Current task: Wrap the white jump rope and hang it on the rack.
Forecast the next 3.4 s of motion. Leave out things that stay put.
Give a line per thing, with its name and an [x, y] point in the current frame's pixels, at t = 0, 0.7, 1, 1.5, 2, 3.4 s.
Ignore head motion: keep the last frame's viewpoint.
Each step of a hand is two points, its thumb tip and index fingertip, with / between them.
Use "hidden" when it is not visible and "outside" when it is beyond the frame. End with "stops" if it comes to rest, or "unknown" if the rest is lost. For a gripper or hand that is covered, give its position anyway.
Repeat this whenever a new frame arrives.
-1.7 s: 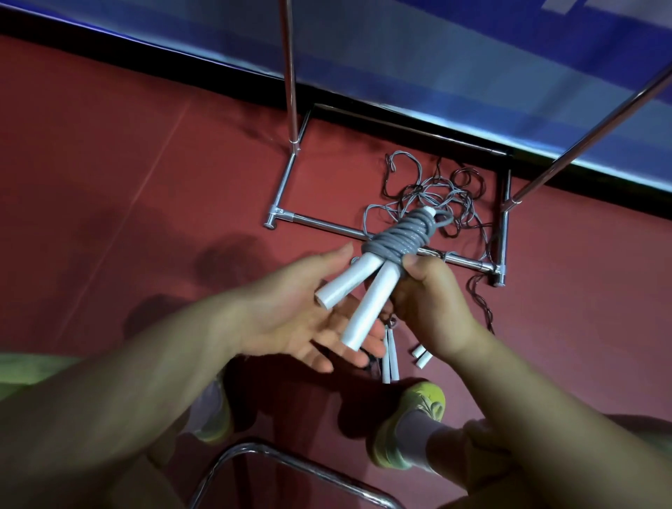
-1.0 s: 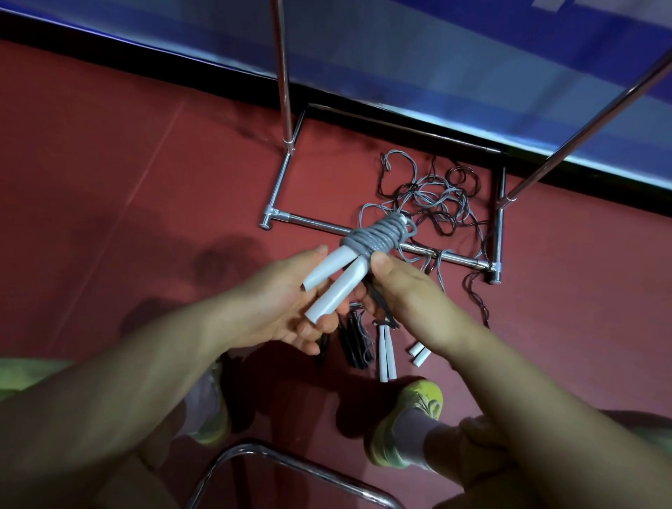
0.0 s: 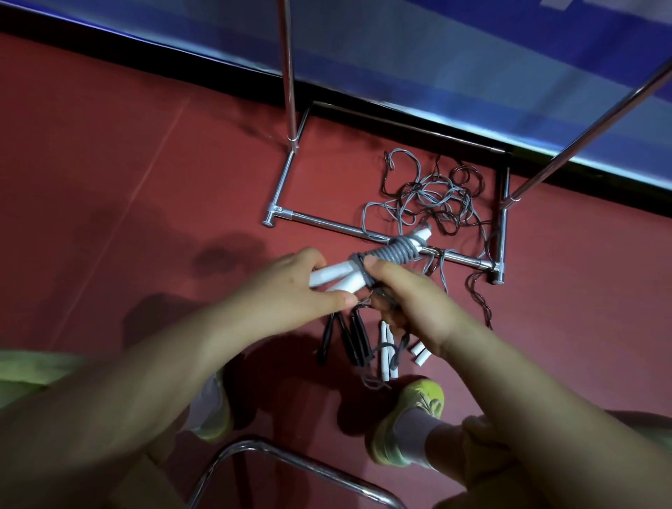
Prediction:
white-handled jump rope with thick gray cord: [372, 264] [364, 260] [356, 260] [352, 263] [370, 262] [353, 273]
left hand: [354, 292]/[326, 275] [353, 241]/[351, 314] [349, 248]/[338, 302] [341, 266]/[317, 272] [351, 230]/[350, 284] [356, 295]/[309, 288]
right hand: [355, 257]/[370, 296] [367, 265]/[377, 293] [353, 262]/[367, 301] [362, 258]/[343, 298] [379, 264]/[362, 280] [359, 258]/[360, 304]

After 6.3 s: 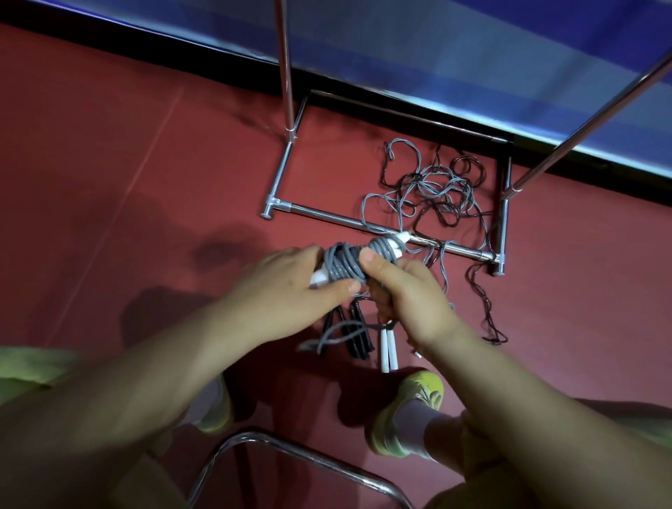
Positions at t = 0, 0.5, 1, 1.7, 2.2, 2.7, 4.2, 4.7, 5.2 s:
white-handled jump rope with thick gray cord: [342, 263] [340, 278] [338, 292] [330, 266] [345, 278] [337, 271] [334, 269] [344, 280] [337, 284]

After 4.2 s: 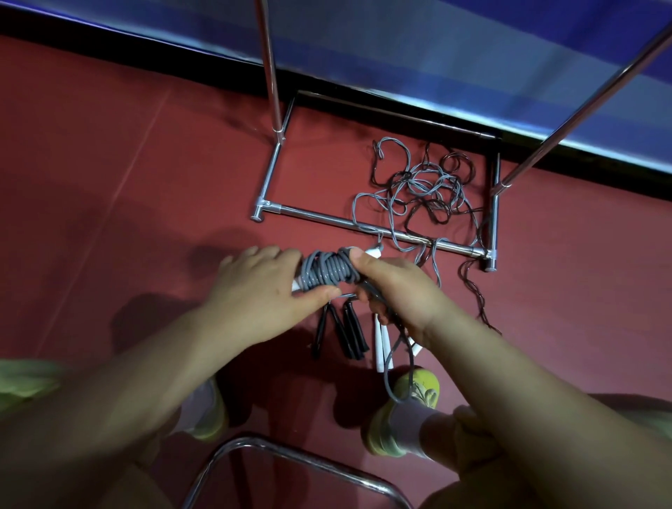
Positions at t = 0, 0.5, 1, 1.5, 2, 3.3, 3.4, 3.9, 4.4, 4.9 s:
white-handled jump rope with thick gray cord: [321, 270] [329, 281] [324, 285] [319, 279] [315, 299] [297, 289] [290, 279] [292, 277] [292, 280] [299, 290]
left hand: [339, 291]/[297, 275] [324, 238]/[357, 327] [331, 253]/[319, 302] [344, 295]/[310, 285] [337, 292]/[342, 279] [331, 278]/[333, 263] [318, 253]/[327, 251] [317, 250]/[322, 245] [319, 248]/[330, 256] [314, 246]/[335, 266]
right hand: [347, 246]/[355, 283] [359, 264]/[352, 271] [342, 253]/[357, 290] [337, 258]/[354, 296] [343, 272]/[350, 301] [335, 267]/[340, 279] [338, 258]/[342, 269] [345, 256]/[354, 274] [345, 265]/[338, 247] [344, 255]/[342, 256]

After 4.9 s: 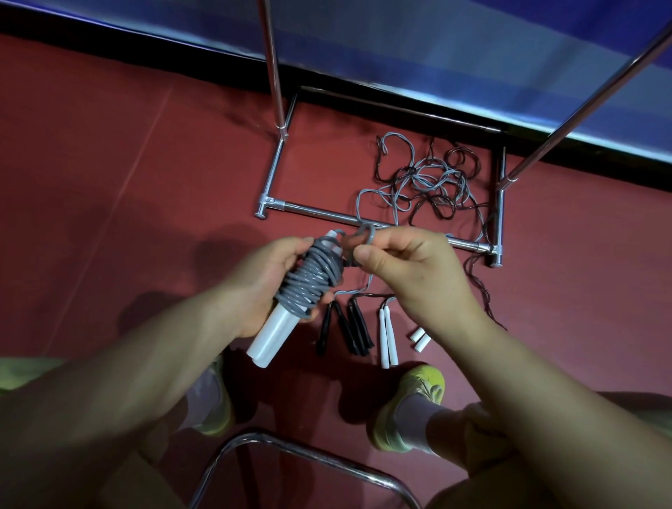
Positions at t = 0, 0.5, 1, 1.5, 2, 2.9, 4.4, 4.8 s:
white-handled jump rope with thick gray cord: [304, 287] [313, 303] [319, 307] [314, 301] [314, 304] [315, 323] [317, 298] [369, 72]
left hand: [319, 242]/[340, 263] [364, 267]/[354, 287] [359, 272]/[361, 263] [352, 296]/[343, 260] [350, 273]/[352, 249] [358, 305]/[371, 254] [368, 277]/[354, 239] outside/[426, 71]
right hand: [350, 251]/[349, 252] [361, 243]/[382, 230] [363, 234]/[367, 231] [358, 246]/[340, 262] [355, 255]/[344, 245] [353, 274]/[352, 273] [371, 222]/[354, 232] outside

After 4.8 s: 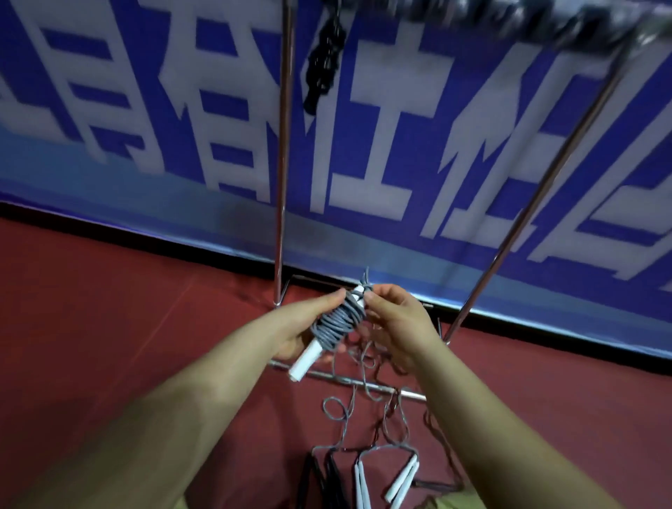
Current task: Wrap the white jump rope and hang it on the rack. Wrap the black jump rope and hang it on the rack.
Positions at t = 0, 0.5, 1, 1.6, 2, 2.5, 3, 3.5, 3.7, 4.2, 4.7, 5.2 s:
white-handled jump rope with thick gray cord: [334, 327] [350, 181] [370, 59] [361, 47] [366, 51] [374, 63] hidden hidden hidden hidden hidden hidden
black-handled jump rope with gray cord: [314, 483] [314, 483] [314, 483] [314, 483] [314, 483] [314, 483] [314, 483] [314, 483] [304, 479] [290, 483] [304, 428] [320, 414]
left hand: [349, 294]/[353, 319] [362, 171]/[361, 196] [372, 51]/[375, 88] [355, 60]/[355, 94] [356, 56]/[350, 97] [345, 183]/[335, 195] [303, 375]/[304, 383] [303, 442]/[306, 456] [286, 456]/[289, 469] [277, 451]/[283, 453] [296, 399]/[305, 414] [324, 380]/[336, 414]
right hand: [361, 295]/[365, 294] [379, 133]/[371, 138] [382, 9]/[383, 2] [372, 6]/[363, 12] [382, 17]/[372, 23] [354, 203]/[353, 211] [320, 383]/[318, 388] [322, 450]/[322, 456] [306, 447]/[308, 457] [304, 452]/[301, 453] [319, 402]/[320, 405] [343, 370]/[346, 377]

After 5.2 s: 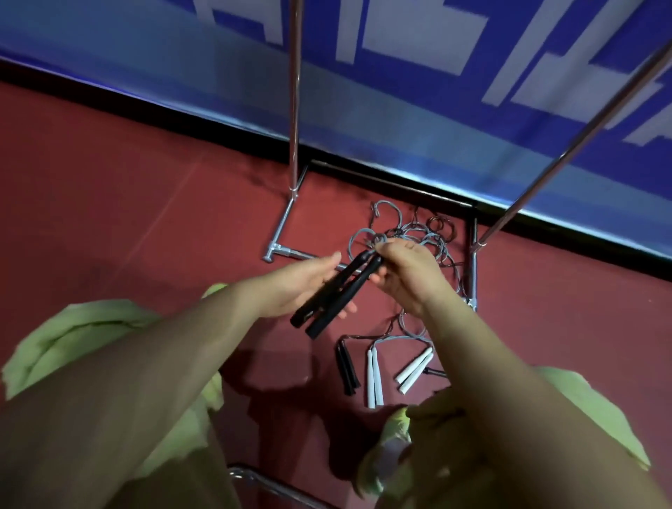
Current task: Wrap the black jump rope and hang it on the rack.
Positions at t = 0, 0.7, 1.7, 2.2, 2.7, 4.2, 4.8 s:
black-handled jump rope with gray cord: [338, 292] [333, 299] [338, 299] [324, 293] [321, 277] [320, 278] [343, 322]
left hand: [346, 255]/[358, 295] [366, 286]/[366, 296] [357, 324]/[369, 321] [360, 302]/[368, 317] [353, 265]/[357, 260] [344, 272]/[347, 273] [375, 321]/[368, 327]
right hand: [371, 246]/[374, 253] [380, 226]/[366, 264] [361, 284]/[377, 271] [358, 242]/[352, 261] [358, 253]/[364, 271] [353, 264]/[360, 265] [356, 236]/[368, 251]

